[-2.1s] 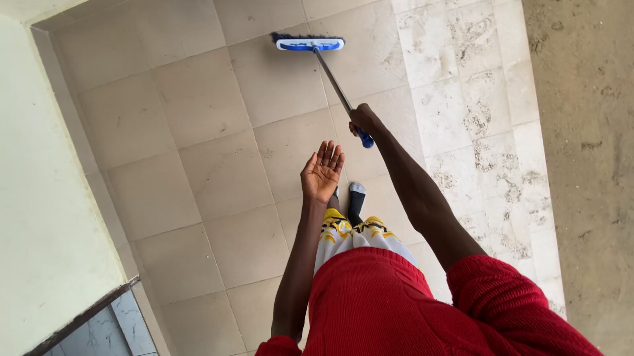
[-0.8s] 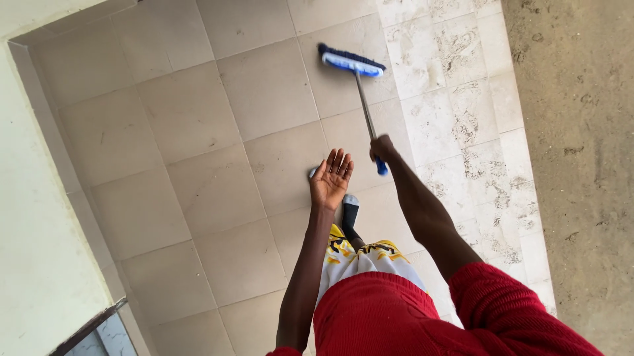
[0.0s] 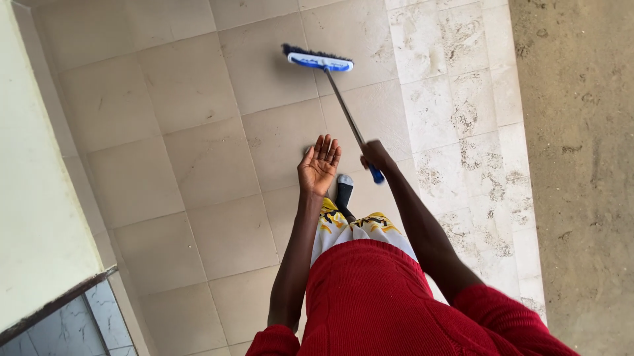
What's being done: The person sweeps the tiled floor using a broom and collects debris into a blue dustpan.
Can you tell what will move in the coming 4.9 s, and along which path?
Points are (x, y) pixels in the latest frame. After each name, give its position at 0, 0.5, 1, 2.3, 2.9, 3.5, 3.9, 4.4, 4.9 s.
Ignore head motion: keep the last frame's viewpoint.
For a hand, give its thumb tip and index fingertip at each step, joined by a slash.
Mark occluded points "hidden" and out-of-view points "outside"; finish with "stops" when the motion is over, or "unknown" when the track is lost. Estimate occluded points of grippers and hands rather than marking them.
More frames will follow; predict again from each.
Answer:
blue and white broom with metal handle: (341, 101) (361, 175) (347, 140) (297, 183) (264, 170) (271, 223) (231, 171) (230, 227) (177, 195)
left hand: (311, 146)/(322, 136) (303, 162)/(312, 150) (289, 180)/(298, 169) (243, 242)/(251, 231) (226, 246)/(232, 235) (198, 246)/(203, 235) (183, 264)/(185, 253) (169, 276)/(169, 265) (133, 280)/(134, 269)
right hand: (360, 149)/(363, 161) (389, 216)/(394, 223) (370, 180)/(374, 193) (312, 223)/(318, 218) (284, 213)/(290, 217) (303, 257)/(308, 265) (251, 203)/(257, 211) (258, 258)/(268, 263) (203, 226)/(210, 233)

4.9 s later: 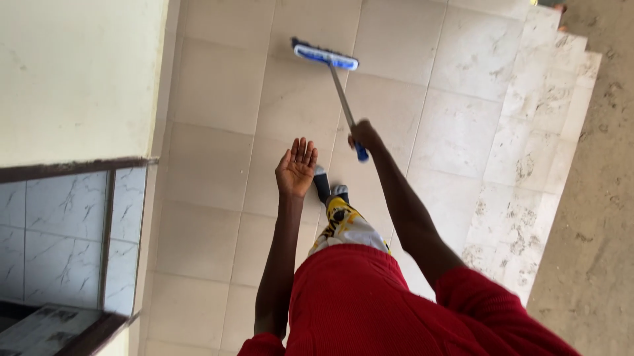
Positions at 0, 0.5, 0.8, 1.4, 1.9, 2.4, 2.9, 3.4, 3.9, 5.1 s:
blue and white broom with metal handle: (342, 95) (324, 158) (309, 139) (270, 166) (248, 149) (249, 198) (211, 174) (248, 223) (250, 160) (307, 183)
left hand: (289, 150)/(297, 140) (267, 163)/(275, 152) (244, 158)/(251, 148) (193, 181)/(201, 172) (157, 187)/(161, 176) (149, 207)/(152, 196) (142, 232)/(144, 221) (150, 220)/(153, 210) (168, 210)/(172, 199) (244, 260)/(252, 251)
right hand: (345, 137)/(351, 146) (343, 189)/(347, 199) (328, 177)/(328, 186) (286, 218)/(288, 216) (271, 204)/(273, 201) (275, 233)/(282, 238) (247, 208)/(255, 215) (274, 251)/(281, 253) (276, 212)/(281, 212) (319, 211)/(319, 220)

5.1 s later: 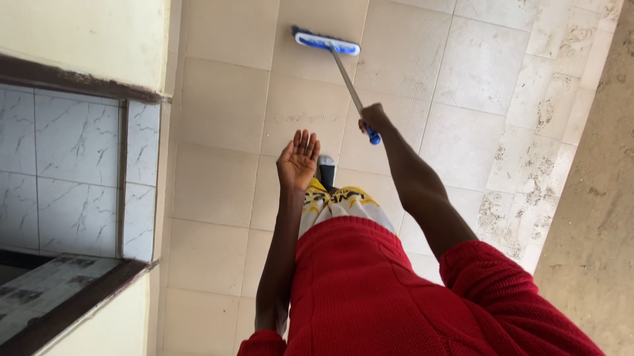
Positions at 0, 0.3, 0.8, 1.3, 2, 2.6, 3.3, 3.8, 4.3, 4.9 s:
blue and white broom with metal handle: (348, 81) (360, 128) (375, 103) (377, 126) (422, 91) (428, 175) (453, 134) (475, 148) (457, 160) (471, 177)
left hand: (291, 142)/(299, 132) (301, 139)/(310, 129) (315, 131)/(325, 123) (310, 144)/(319, 136) (350, 129)/(360, 122) (396, 128)/(406, 122) (411, 145)/(422, 139) (426, 145)/(437, 142) (412, 155)/(423, 151) (432, 158)/(444, 156)
right hand: (358, 115)/(360, 122) (373, 186)/(375, 186) (378, 164)/(385, 172) (372, 181)/(375, 185) (415, 131)/(414, 139) (438, 210)/(435, 220) (438, 185)/(443, 191) (467, 194)/(466, 203) (438, 209)/(443, 214) (462, 216)/(458, 226)

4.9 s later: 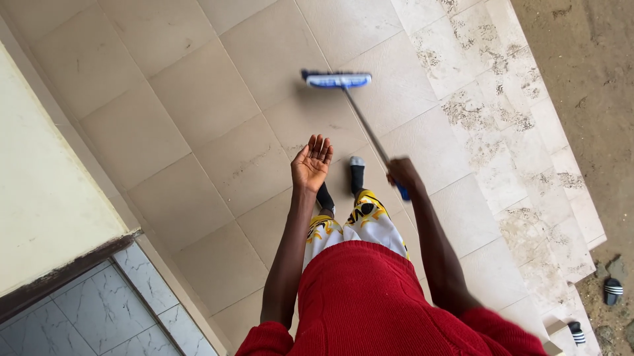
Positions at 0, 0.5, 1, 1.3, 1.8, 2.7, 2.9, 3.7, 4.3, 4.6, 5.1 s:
blue and white broom with metal handle: (367, 126) (384, 84) (414, 126) (407, 43) (432, 136) (438, 104) (440, 155) (434, 166) (424, 146) (401, 179) (399, 166)
left hand: (306, 146)/(314, 137) (333, 144)/(339, 135) (368, 125)/(376, 115) (375, 125)/(382, 115) (388, 107)/(396, 98) (415, 96)/(425, 89) (410, 106)/(421, 98) (385, 161)/(396, 153) (368, 200)/(376, 192) (361, 213)/(369, 205) (370, 226)/(378, 219)
right hand: (387, 163)/(389, 173) (391, 122)/(397, 127) (437, 164)/(437, 174) (421, 83)/(424, 90) (452, 173)/(451, 182) (439, 160)/(445, 160) (455, 193)/(452, 201) (431, 219)/(433, 218) (426, 187)/(426, 195) (404, 218)/(408, 221) (405, 211)/(409, 218)

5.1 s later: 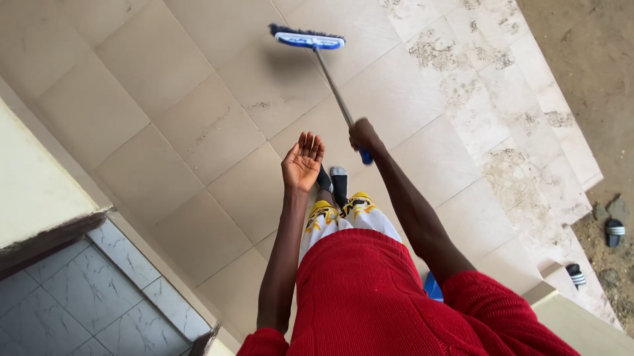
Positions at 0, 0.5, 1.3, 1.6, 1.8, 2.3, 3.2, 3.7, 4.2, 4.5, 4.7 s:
blue and white broom with metal handle: (333, 86) (339, 156) (319, 168) (318, 173) (295, 145) (279, 178) (240, 198) (201, 181) (224, 230) (207, 222) (168, 206)
left hand: (296, 145)/(303, 135) (294, 178)/(299, 168) (289, 215)/(292, 205) (273, 211)/(275, 200) (273, 215)/(274, 203) (242, 240)/(243, 228) (198, 272)/(196, 263) (180, 277)/(177, 267) (175, 289)/(171, 280) (171, 287)/(167, 280) (174, 297)/(170, 292)
right hand: (347, 137)/(351, 143) (359, 190)/(366, 192) (341, 190)/(345, 188) (354, 197)/(360, 204) (328, 179)/(334, 181) (306, 204)/(311, 202) (269, 218)/(276, 218) (235, 205)/(243, 210) (259, 249)/(265, 246) (250, 242)/(259, 244) (199, 212)/(205, 218)

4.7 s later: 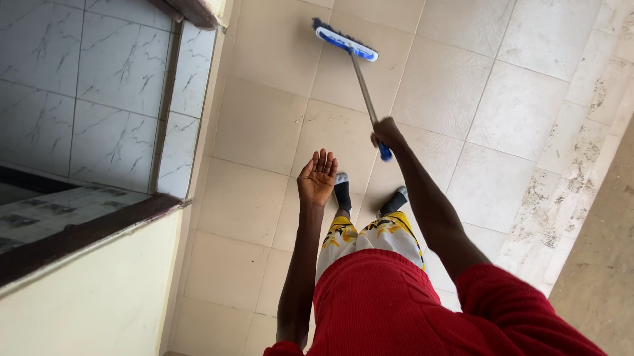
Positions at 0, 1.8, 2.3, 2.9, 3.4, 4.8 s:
blue and white broom with metal handle: (364, 89) (373, 187) (393, 199) (403, 193) (416, 243) (480, 219)
left hand: (312, 160)/(316, 153) (338, 234)/(341, 225) (352, 252)/(355, 245) (353, 254)/(358, 248) (376, 258)/(384, 252) (434, 251)/(443, 247)
right hand: (374, 120)/(376, 129) (408, 229)/(416, 233) (415, 237)/(418, 237) (426, 231)/(429, 243) (426, 282)/(429, 289) (477, 260)/(474, 271)

